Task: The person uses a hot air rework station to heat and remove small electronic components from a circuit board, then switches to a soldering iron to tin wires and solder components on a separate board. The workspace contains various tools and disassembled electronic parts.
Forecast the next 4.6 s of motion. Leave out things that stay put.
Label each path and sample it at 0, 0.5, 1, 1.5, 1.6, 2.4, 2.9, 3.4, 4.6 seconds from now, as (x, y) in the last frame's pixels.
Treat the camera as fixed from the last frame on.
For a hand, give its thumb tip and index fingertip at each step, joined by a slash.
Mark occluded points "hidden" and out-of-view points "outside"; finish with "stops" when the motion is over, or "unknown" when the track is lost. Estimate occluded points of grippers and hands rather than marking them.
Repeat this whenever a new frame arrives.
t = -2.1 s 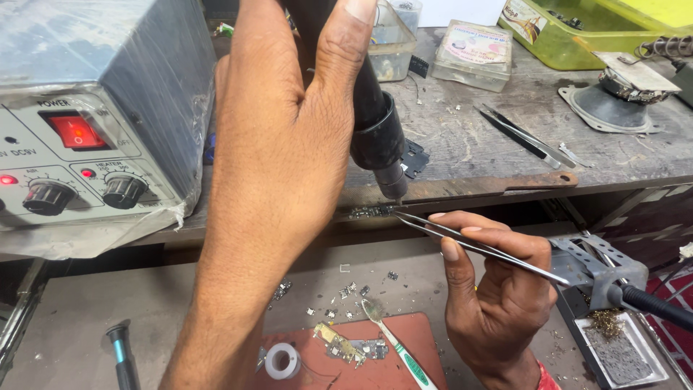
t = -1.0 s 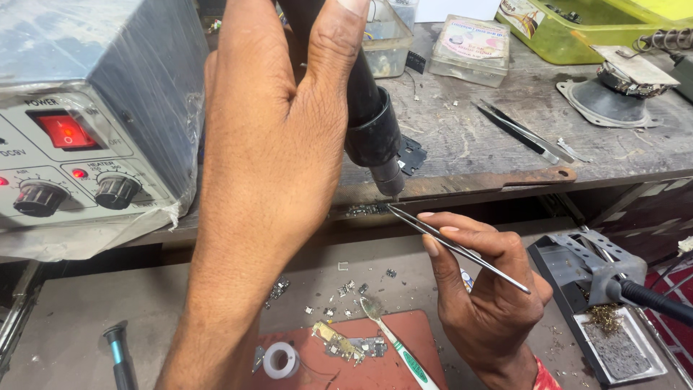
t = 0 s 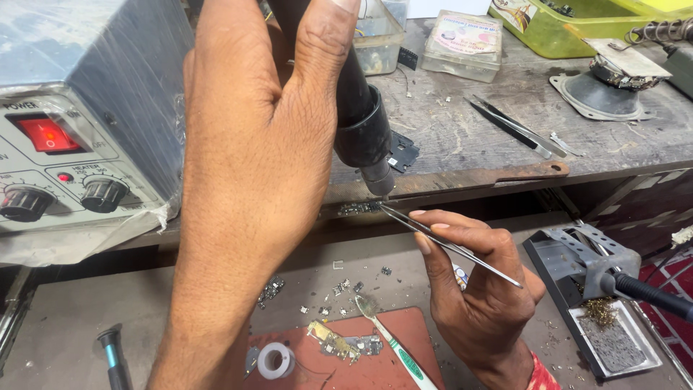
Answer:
black hot air gun handpiece: (349, 92) (349, 90) (348, 97) (359, 100) (362, 101) (374, 104) stops
black and silver tweezers: (450, 246) (452, 246) (452, 246) (477, 241) (478, 241) (458, 249) (456, 248) (455, 247) (451, 246)
left hand: (324, 25)/(316, 14) (320, 27)/(315, 20) (325, 29)/(311, 26) (369, 4)/(342, 27) (376, 3)/(351, 25) (387, 15)/(366, 24) (392, 9)/(354, 48) (390, 11)/(352, 44) (385, 13)/(333, 67)
right hand: (423, 239)/(440, 227) (422, 238)/(441, 229) (425, 240)/(441, 229) (441, 231)/(468, 221) (441, 231)/(468, 221) (426, 241)/(447, 231) (423, 241)/(443, 232) stops

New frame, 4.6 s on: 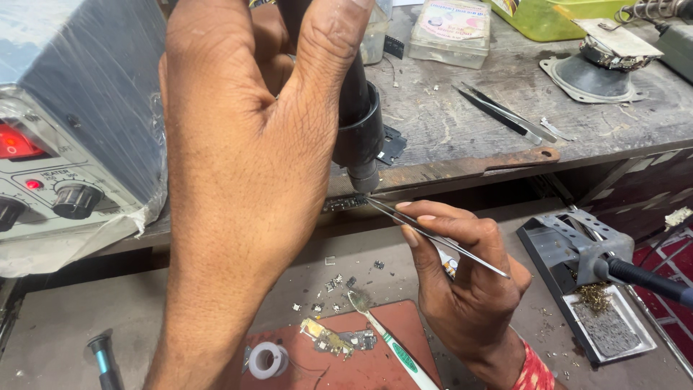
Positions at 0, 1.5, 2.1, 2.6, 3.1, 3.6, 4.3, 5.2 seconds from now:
black and silver tweezers: (439, 237) (442, 235) (444, 235) (442, 235) (445, 236) (444, 238) (448, 238) (426, 268)
left hand: outside/(301, 53) (344, 0)/(315, 56) (342, 1)/(318, 45) outside/(320, 19) outside/(321, 16) outside outside/(322, 3) outside
right hand: (409, 231)/(425, 220) (410, 229)/(428, 220) (414, 229)/(432, 219) (412, 231)/(429, 219) (414, 231)/(433, 223) (413, 232)/(429, 223) (416, 230)/(438, 222) (397, 246)/(417, 243)

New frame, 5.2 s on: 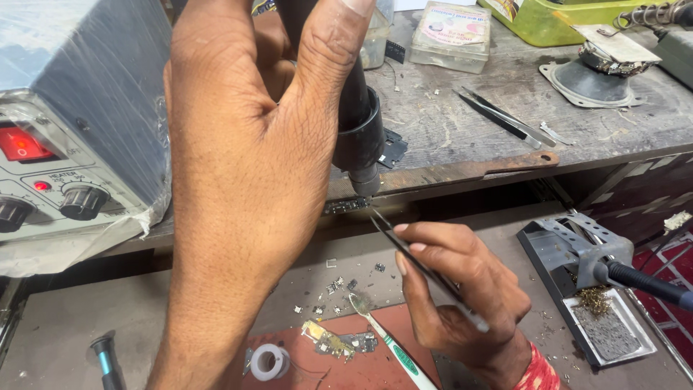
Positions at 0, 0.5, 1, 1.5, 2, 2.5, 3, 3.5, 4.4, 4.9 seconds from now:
black and silver tweezers: (428, 271) (419, 279) (415, 281) (410, 278) (411, 278) (411, 276) (411, 274) (411, 274) (412, 268) (418, 275)
left hand: outside outside/(311, 65) outside/(294, 83) outside/(302, 64) outside/(297, 78) outside/(302, 68) outside/(293, 83) outside/(301, 73) outside/(301, 63) outside/(307, 52)
right hand: (399, 249)/(419, 246) (393, 264)/(416, 259) (392, 266)/(407, 262) (392, 275)/(401, 261) (390, 274)/(402, 262) (388, 268)/(400, 259) (390, 265)/(402, 261) (392, 271)/(404, 257) (391, 265)/(402, 258) (392, 264)/(407, 257)

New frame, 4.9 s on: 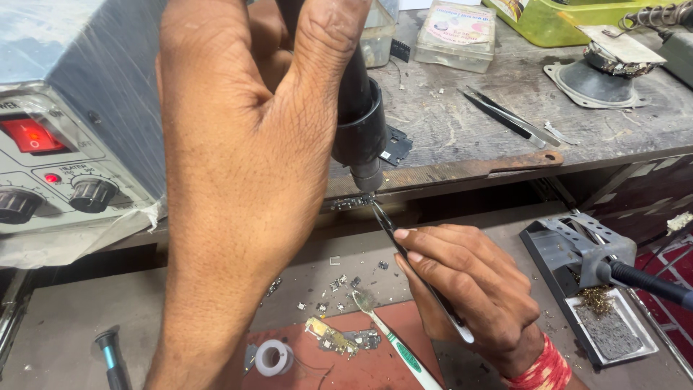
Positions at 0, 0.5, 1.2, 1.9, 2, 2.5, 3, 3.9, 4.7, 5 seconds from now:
black hot air gun handpiece: (348, 87) (345, 85) (349, 85) (347, 84) (346, 84) (347, 85) (344, 84) (323, 87) (160, 135) (133, 186)
left hand: outside/(317, 46) outside/(316, 47) outside/(312, 61) outside/(330, 5) outside outside outside outside (24, 49)/(103, 18) (14, 123)/(67, 101)
right hand: (396, 260)/(412, 253) (394, 269)/(411, 254) (392, 267)/(407, 256) (395, 269)/(410, 256) (393, 269)/(411, 256) (395, 271)/(409, 258) (398, 266)/(418, 256) (390, 265)/(407, 255) (398, 265)/(422, 261) (396, 269)/(418, 266)

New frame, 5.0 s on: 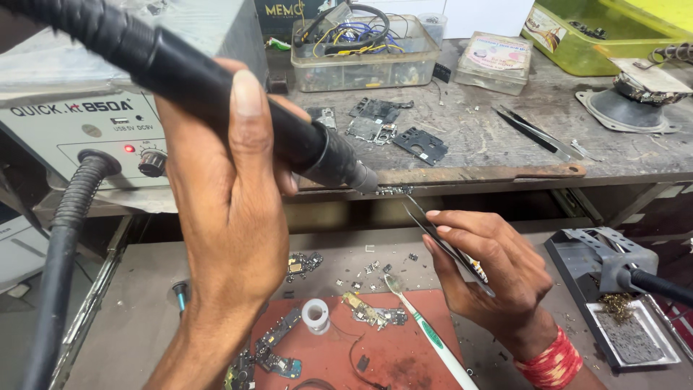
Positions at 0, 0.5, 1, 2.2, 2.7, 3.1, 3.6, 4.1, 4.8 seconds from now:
black hot air gun handpiece: (276, 130) (277, 162) (249, 176) (20, 173) outside outside outside outside outside
black and silver tweezers: (449, 247) (448, 244) (453, 243) (247, 234) (58, 207) outside (51, 128) (155, 94) (188, 92)
left hand: (242, 85)/(248, 81) (240, 143)/(244, 123) (191, 171)/(226, 156) outside outside outside outside outside outside
right hand: (425, 236)/(443, 229) (426, 236)/(444, 229) (429, 233)/(448, 224) (237, 243)/(243, 227) (89, 228)/(17, 169) (24, 229)/outside (117, 156)/(47, 106) (154, 127)/(135, 50) (184, 126)/(145, 55)

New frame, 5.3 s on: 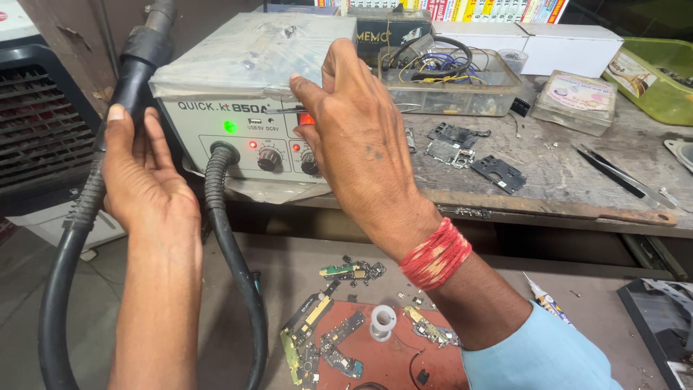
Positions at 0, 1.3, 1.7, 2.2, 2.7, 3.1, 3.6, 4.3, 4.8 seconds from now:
black hot air gun handpiece: (134, 76) (146, 87) stops
black and silver tweezers: (328, 108) (334, 108) (334, 108) (334, 109) (336, 112) (369, 147) (410, 189) (514, 232) (554, 222)
left hand: (117, 112)/(124, 113) (149, 154)/(168, 152) (204, 169)/(166, 157) (284, 182)/(260, 132) (299, 196)/(280, 146) (336, 204)/(317, 151) (402, 225)/(391, 186) (441, 240)/(436, 202) (433, 242)/(429, 196)
right hand: (304, 130)/(293, 73) (304, 129)/(293, 76) (304, 129)/(293, 77) (307, 132)/(292, 78) (307, 129)/(293, 76) (324, 135)/(298, 72) (408, 191)/(398, 154) (526, 188)/(487, 215) (542, 216)/(531, 215)

